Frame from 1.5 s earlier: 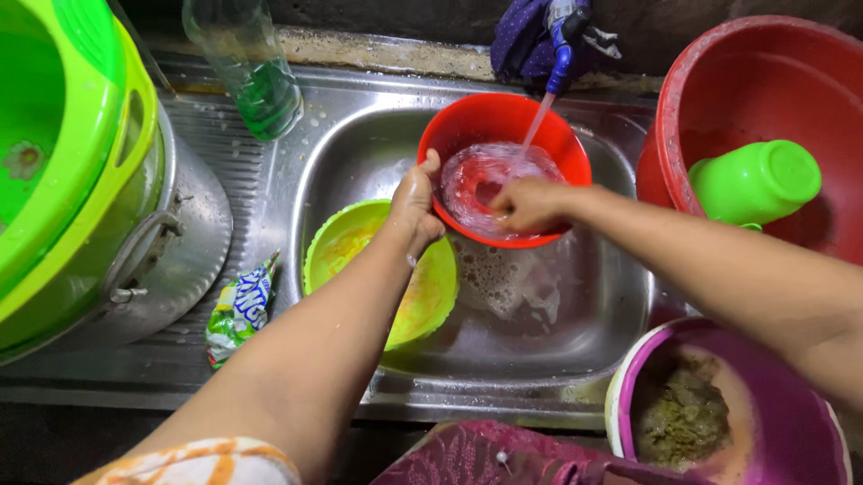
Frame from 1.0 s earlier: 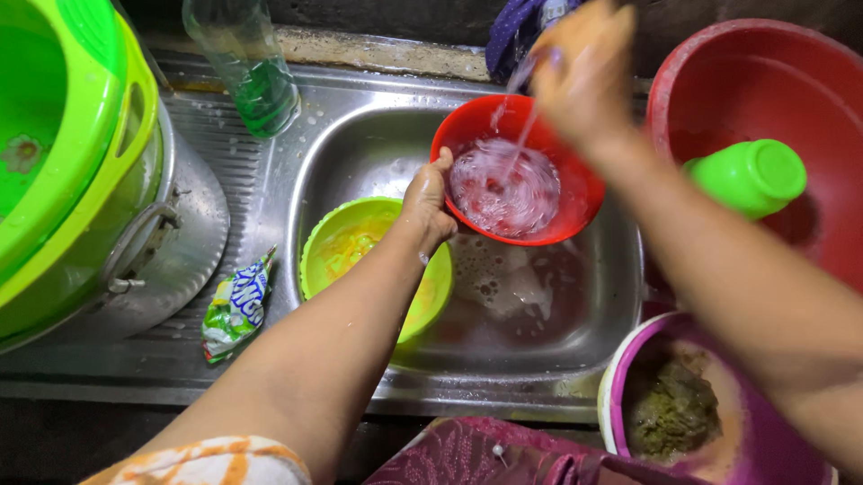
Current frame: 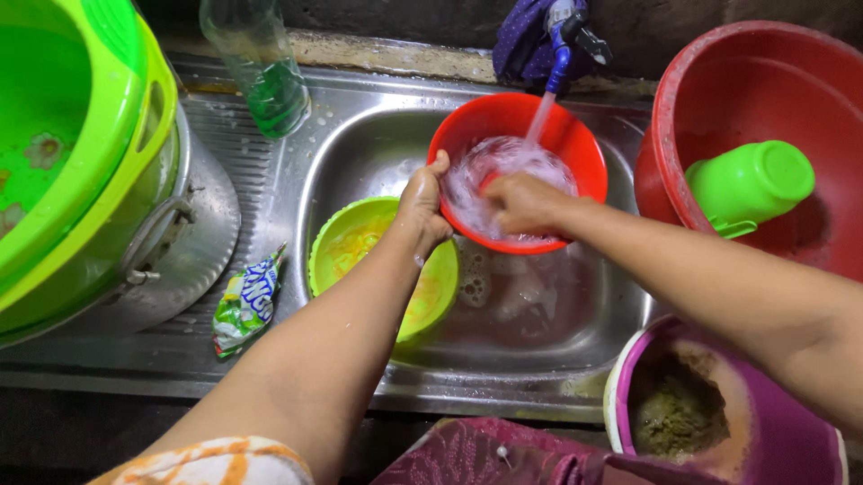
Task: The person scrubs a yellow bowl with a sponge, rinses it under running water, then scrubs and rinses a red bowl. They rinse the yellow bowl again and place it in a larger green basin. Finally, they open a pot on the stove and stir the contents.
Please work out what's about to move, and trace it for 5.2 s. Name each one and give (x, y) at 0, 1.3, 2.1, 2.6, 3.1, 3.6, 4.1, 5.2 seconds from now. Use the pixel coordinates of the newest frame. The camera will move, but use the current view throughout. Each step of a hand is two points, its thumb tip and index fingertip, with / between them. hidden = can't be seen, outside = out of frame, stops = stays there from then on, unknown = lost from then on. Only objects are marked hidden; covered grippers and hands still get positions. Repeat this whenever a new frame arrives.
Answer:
small red plastic bowl: (518, 170) (532, 216) (540, 135) (509, 143) (515, 158) (521, 153) (485, 163) outside
left hand: (446, 149)/(473, 155) (484, 137)/(512, 183) (488, 171)/(506, 169) (469, 178)/(455, 134) (469, 189)/(481, 177) (466, 186)/(471, 181) (431, 194)/(446, 181) (512, 45)/(507, 33)
right hand: (501, 210)/(491, 202) (538, 213)/(528, 198) (544, 197)/(543, 190) (506, 199)/(507, 190) (561, 74)/(571, 70) (595, 64)/(587, 56) (541, 172)/(559, 142) unknown

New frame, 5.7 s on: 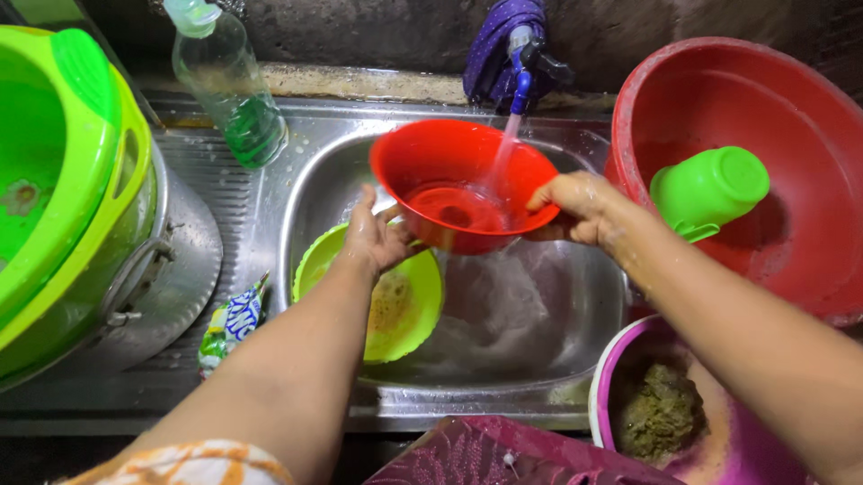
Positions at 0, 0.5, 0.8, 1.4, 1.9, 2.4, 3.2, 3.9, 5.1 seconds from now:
small red plastic bowl: (465, 186) (476, 194) (499, 186) (502, 185) (518, 189) (496, 197) (512, 201) (513, 192) (516, 168)
yellow-green plastic bowl: (371, 290) (371, 290) (371, 290) (371, 290) (371, 290) (371, 290) (371, 290) (371, 290) (403, 272)
left hand: (367, 178)/(412, 195) (431, 229)/(444, 223) (440, 212)/(444, 195) (443, 174)/(449, 179) (452, 192)/(459, 191) (445, 211)/(457, 210) (426, 153)/(455, 160) (458, 179)/(472, 180) (439, 197)/(446, 197)
right hand: (528, 200)/(522, 200) (535, 199)/(538, 161) (492, 202)/(485, 188) (459, 225)/(451, 208) (469, 211)/(462, 188) (517, 241)/(503, 231) (565, 183)/(544, 172) (538, 250)/(519, 234) (562, 244)/(532, 220)

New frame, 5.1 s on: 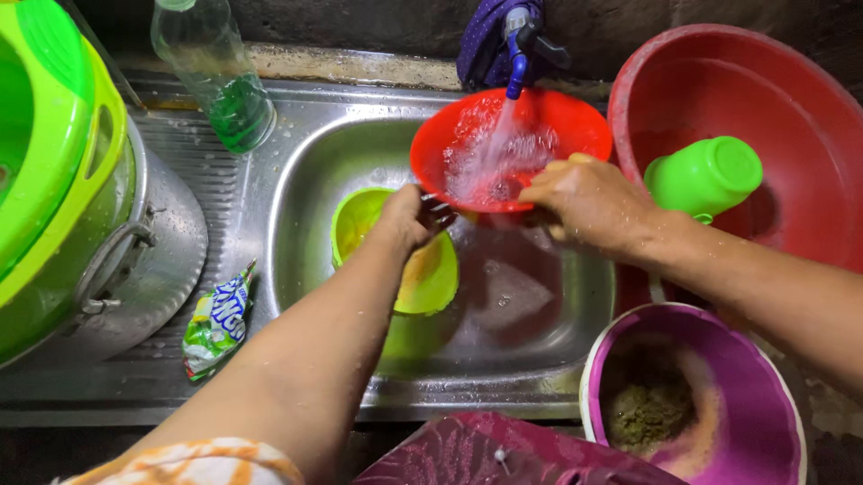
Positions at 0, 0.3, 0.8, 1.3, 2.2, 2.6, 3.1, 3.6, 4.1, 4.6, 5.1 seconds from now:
small red plastic bowl: (511, 151) (505, 173) (518, 134) (718, 114) (662, 186) (688, 183) stops
yellow-green plastic bowl: (395, 253) (401, 248) (468, 254) (446, 219) (446, 219) (437, 223) (452, 221) (448, 183) (473, 214) (461, 226) (474, 196)
black tap handle: (549, 50) (549, 50) (546, 52) (544, 54) (523, 48) stops
left hand: (431, 181)/(437, 181) (344, 219)/(326, 205) (455, 172)/(466, 163) (546, 122)/(555, 97) (564, 192)/(574, 157) (405, 246)/(378, 239) (395, 239)/(398, 231) (399, 156)/(396, 166) (394, 177)/(427, 187) (419, 185)/(431, 200) (423, 200)/(438, 191)
right hand: (555, 228)/(526, 204) (547, 248)/(532, 234) (594, 140)/(574, 128) (802, 143)/(779, 105) (716, 208)/(719, 213) (616, 164)/(627, 142) (437, 267)/(449, 252) (482, 148)/(467, 154) (528, 191)/(512, 186) (476, 182)/(475, 176) (550, 64)/(551, 48)

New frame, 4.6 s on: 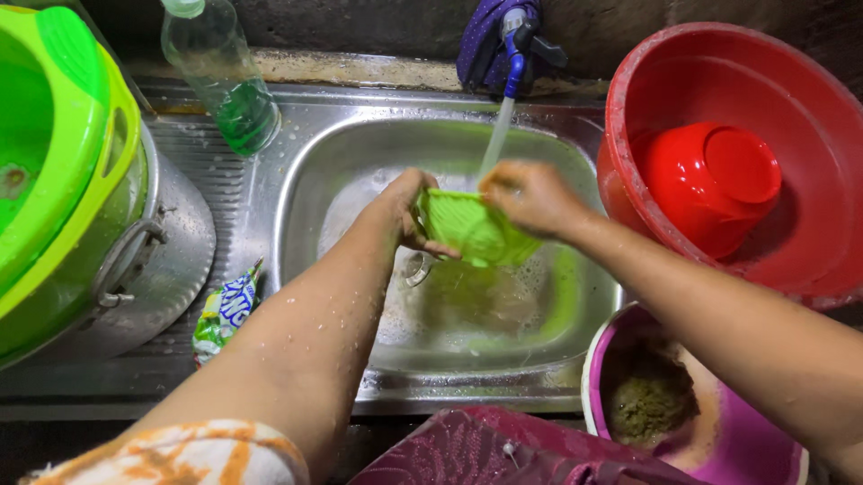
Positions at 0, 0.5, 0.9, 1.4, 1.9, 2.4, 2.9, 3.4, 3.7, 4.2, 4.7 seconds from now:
yellow-green plastic bowl: (480, 226) (493, 197) (491, 192) (503, 183) (477, 138) (474, 148) (484, 164) (523, 184) (496, 183) (475, 188) (479, 201)
left hand: (438, 187)/(450, 202) (442, 201)/(457, 193) (434, 208)/(443, 179) (431, 200)/(433, 156) (414, 150)/(415, 110) (407, 166)/(413, 130) (442, 129)/(431, 132) (441, 135)/(454, 155) (441, 139)/(456, 145) (458, 128)/(465, 146) (409, 151)/(418, 156)
right hand: (496, 183)/(494, 178) (570, 67)/(571, 51) (558, 88)/(565, 76) (456, 202)/(448, 187) (473, 162)/(466, 146) (467, 184)/(476, 169) (526, 139)/(502, 135) (591, 205)/(566, 187) (558, 164)/(550, 159) (475, 118)/(475, 106) (519, 144)/(503, 143)

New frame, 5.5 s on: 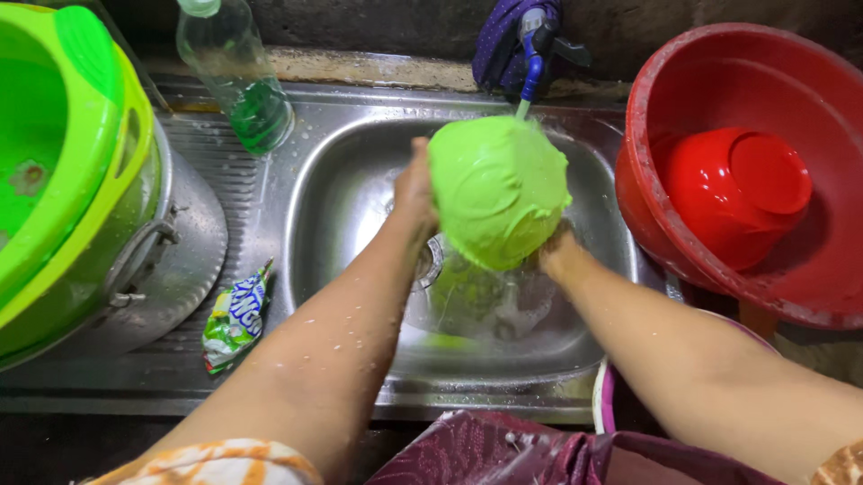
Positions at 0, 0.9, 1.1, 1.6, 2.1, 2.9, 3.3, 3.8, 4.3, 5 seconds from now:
yellow-green plastic bowl: (498, 190) (479, 185) (494, 179) (489, 184) (479, 158) (501, 173) (506, 193) (500, 203) (483, 236) (383, 159)
black tap handle: (566, 50) (566, 50) (566, 50) (566, 50) (566, 50) (566, 50) (566, 50) (529, 59) (531, 80) (531, 80)
left hand: (419, 144)/(442, 156) (441, 172)/(452, 193) (454, 173)/(465, 182) (459, 186)/(469, 172) (448, 202)/(455, 180) (449, 220)/(460, 205) (451, 233)/(459, 230) (434, 239)/(446, 240) (409, 249)/(417, 253) (447, 204)/(321, 132)
right hand: (525, 195)/(505, 197) (561, 193)/(543, 172) (527, 196)/(518, 171) (561, 217)/(550, 197) (504, 207)/(496, 195) (447, 196)/(440, 183) (538, 178)/(534, 183) (555, 66)/(565, 54) (527, 176)/(534, 153) (449, 215)/(435, 217)

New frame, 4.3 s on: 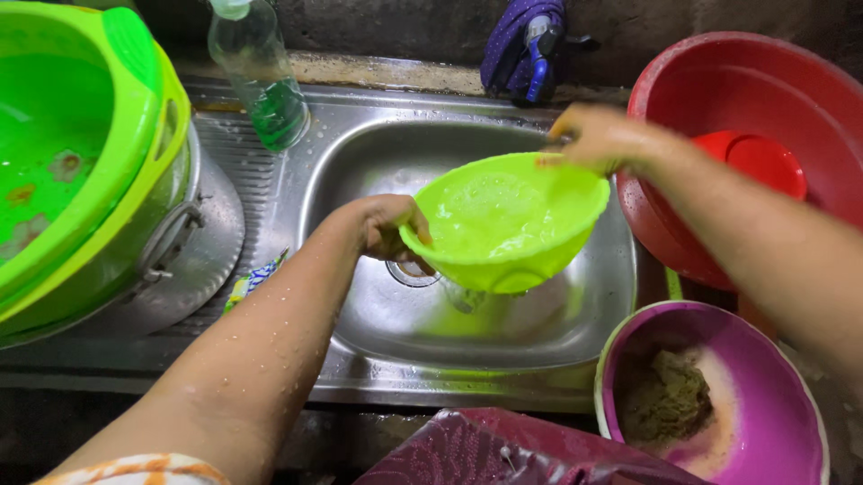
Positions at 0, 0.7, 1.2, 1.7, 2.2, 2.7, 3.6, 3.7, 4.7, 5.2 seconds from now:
yellow-green plastic bowl: (504, 221) (413, 139) (435, 184) (449, 190) (456, 210) (435, 150) (453, 169) (456, 168) (464, 169) (482, 176)
olive-brown fibrous scrubbing sponge: (666, 396) (649, 394) (639, 394) (477, 186) (448, 197) (415, 191) (416, 217) (420, 211) (433, 202) (418, 216)
left hand: (433, 230)/(440, 235) (473, 178)/(359, 109) (385, 198)/(396, 158) (399, 203)/(398, 150) (405, 210)/(421, 173) (440, 221)/(440, 208) (441, 244)/(444, 228) (440, 243)/(444, 225) (444, 246)/(464, 229) (451, 255)/(476, 227)
right hand: (551, 163)/(559, 141) (473, 198)/(459, 200) (644, 376)/(669, 346) (532, 155)/(539, 132) (531, 143)/(542, 136) (507, 202)/(511, 190) (470, 250)/(469, 231) (471, 250)/(471, 228) (483, 202)/(483, 182) (455, 210)/(447, 199)

